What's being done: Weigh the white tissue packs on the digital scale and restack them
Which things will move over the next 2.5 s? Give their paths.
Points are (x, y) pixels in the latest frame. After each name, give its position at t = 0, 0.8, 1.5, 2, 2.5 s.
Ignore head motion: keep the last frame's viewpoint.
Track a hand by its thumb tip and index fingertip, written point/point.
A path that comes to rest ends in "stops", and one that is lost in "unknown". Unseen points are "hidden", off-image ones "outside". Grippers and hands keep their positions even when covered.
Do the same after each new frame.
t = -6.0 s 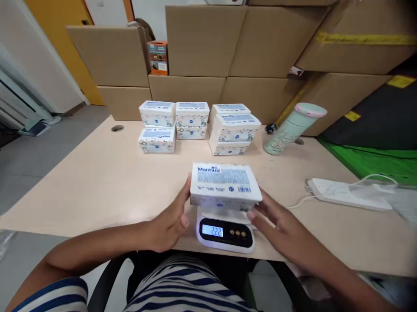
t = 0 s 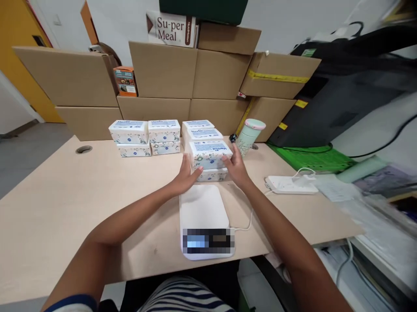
white floral tissue pack: (128, 132) (125, 133) (164, 168) (203, 202) (216, 201)
left hand: (202, 164)/(187, 148) (117, 137)/(98, 133) unknown
right hand: (223, 153)/(227, 141) (131, 141)/(120, 115) unknown

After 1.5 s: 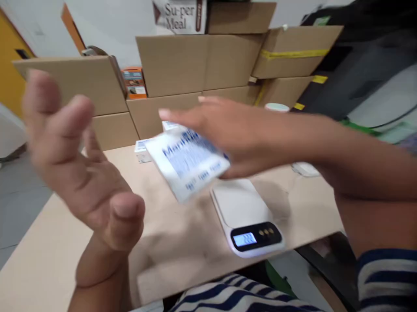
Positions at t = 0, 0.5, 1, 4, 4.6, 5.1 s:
white floral tissue pack: (195, 169) (247, 201) (260, 197) stops

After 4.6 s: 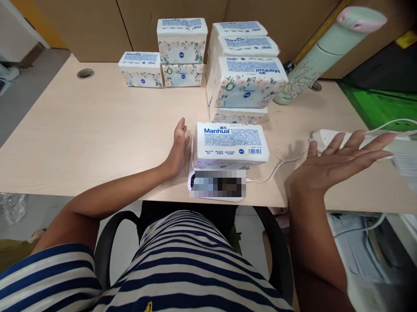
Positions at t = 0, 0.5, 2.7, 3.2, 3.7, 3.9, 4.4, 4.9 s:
white floral tissue pack: (231, 146) (231, 146) (182, 86) stops
white floral tissue pack: (182, 41) (182, 41) (182, 41) (174, 45) (222, 104) (233, 145) stops
left hand: (178, 125)/(183, 112) (177, 126)/(185, 112) (163, 97)/(153, 85) unknown
right hand: (379, 153)/(390, 121) (369, 153)/(374, 123) (160, 89)/(166, 88) (175, 19)/(190, 19) (245, 142)/(272, 83) (249, 165)/(254, 140) (259, 173)/(294, 146) (254, 170)/(258, 140)

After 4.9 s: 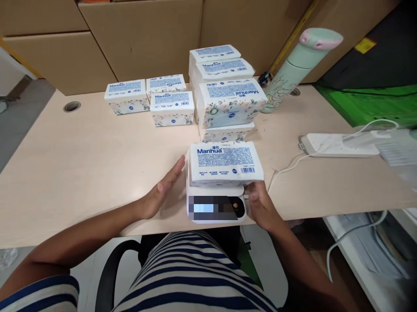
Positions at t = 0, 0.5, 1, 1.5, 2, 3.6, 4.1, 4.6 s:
white floral tissue pack: (225, 164) (225, 164) (226, 163) (212, 163) (156, 92) (160, 92) stops
white floral tissue pack: (166, 84) (166, 84) (166, 84) (166, 84) hidden hidden (65, 193) (208, 168)
white floral tissue pack: (127, 97) (127, 97) (127, 97) (127, 97) (127, 97) (99, 111) (57, 115) (57, 115)
right hand: (252, 191)/(251, 156) (280, 182)/(268, 161) (278, 178)/(262, 167) (239, 190)/(240, 159) (157, 89)/(168, 72) unknown

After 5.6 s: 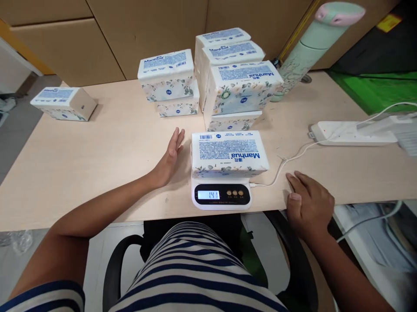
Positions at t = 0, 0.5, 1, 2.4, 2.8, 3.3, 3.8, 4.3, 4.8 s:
white floral tissue pack: (229, 154) (229, 154) (229, 154) (167, 118) (172, 117) (179, 113) stops
white floral tissue pack: (64, 103) (64, 103) (64, 103) (64, 103) (64, 103) (64, 103) (64, 103) (72, 101) (86, 106)

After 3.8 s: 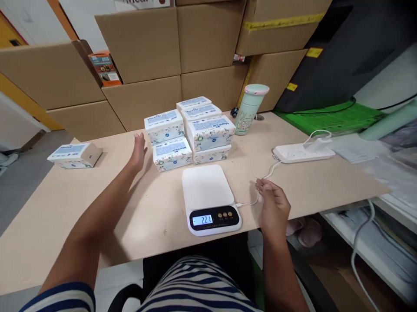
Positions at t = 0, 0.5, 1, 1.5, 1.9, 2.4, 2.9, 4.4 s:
white floral tissue pack: (75, 155) (87, 152) (98, 155) (110, 158) (147, 194) (155, 194) (215, 184) (217, 181)
right hand: (266, 184)/(260, 183) (261, 186)/(259, 184) (274, 186)/(269, 184) (280, 187)/(272, 185) (276, 188)/(272, 186) (276, 187)/(271, 185) (274, 187)/(267, 184) (276, 188)/(278, 174)

